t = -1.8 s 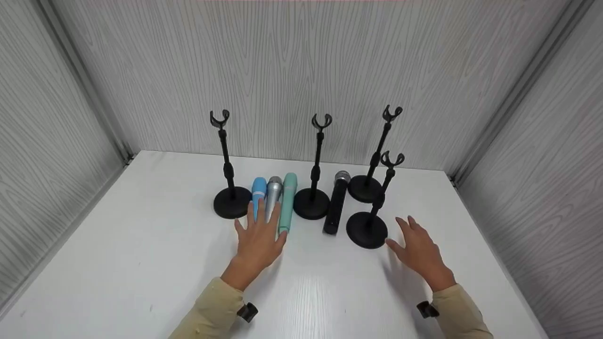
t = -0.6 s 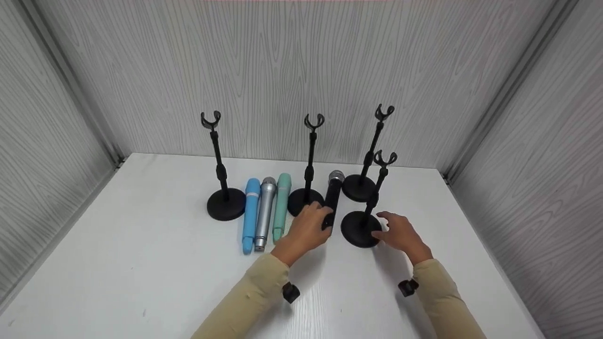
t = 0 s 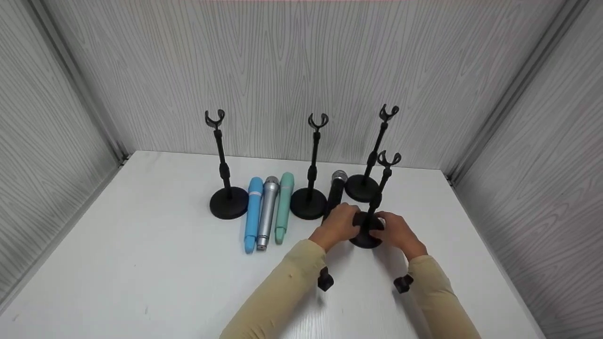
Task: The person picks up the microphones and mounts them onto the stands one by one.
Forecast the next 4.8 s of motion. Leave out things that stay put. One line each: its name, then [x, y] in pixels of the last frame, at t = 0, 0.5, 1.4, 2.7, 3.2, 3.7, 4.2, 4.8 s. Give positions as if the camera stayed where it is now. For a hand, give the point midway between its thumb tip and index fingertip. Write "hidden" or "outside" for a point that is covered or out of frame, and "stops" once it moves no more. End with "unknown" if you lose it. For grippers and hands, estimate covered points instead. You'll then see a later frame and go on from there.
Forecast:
black microphone stand: [376, 200] [376, 200] [375, 202] [370, 222] [368, 226] stops
left hand: [354, 217] [353, 221] [354, 225] [347, 244] [346, 248] stops
right hand: [368, 219] [367, 219] [365, 222] [362, 243] [359, 247] stops

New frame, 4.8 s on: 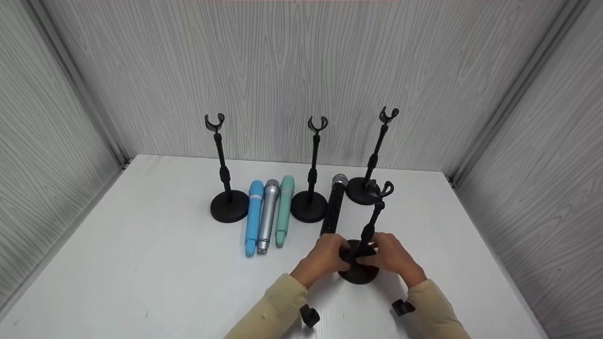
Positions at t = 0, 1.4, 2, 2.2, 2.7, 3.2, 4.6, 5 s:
black microphone with silver mesh head: [334, 204] [334, 204] [334, 204] [337, 202] [336, 209] [338, 209] [367, 155] [380, 150]
left hand: [345, 255] [341, 217] [335, 199] [335, 200] [336, 207] [336, 207] [365, 154] [381, 149]

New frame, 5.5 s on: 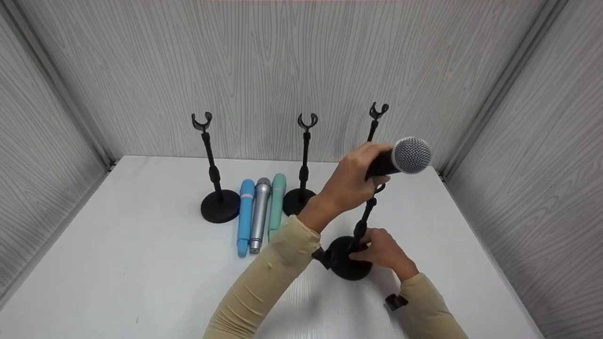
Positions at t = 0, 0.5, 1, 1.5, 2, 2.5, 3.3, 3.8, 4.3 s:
black microphone with silver mesh head: [386, 163] [382, 169] [381, 171] [380, 170] [377, 169] [376, 174] [375, 177] stops
left hand: [387, 159] [385, 167] [385, 171] [383, 174] [382, 172] [382, 177] [381, 177] stops

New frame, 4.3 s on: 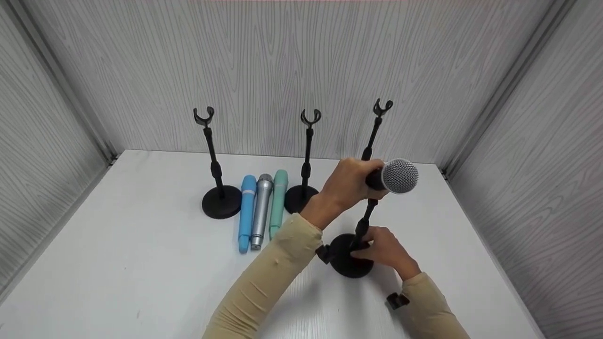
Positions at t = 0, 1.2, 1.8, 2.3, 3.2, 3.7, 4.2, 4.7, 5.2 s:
left hand: [381, 178] [382, 177] [382, 177] [365, 187] [366, 225] stops

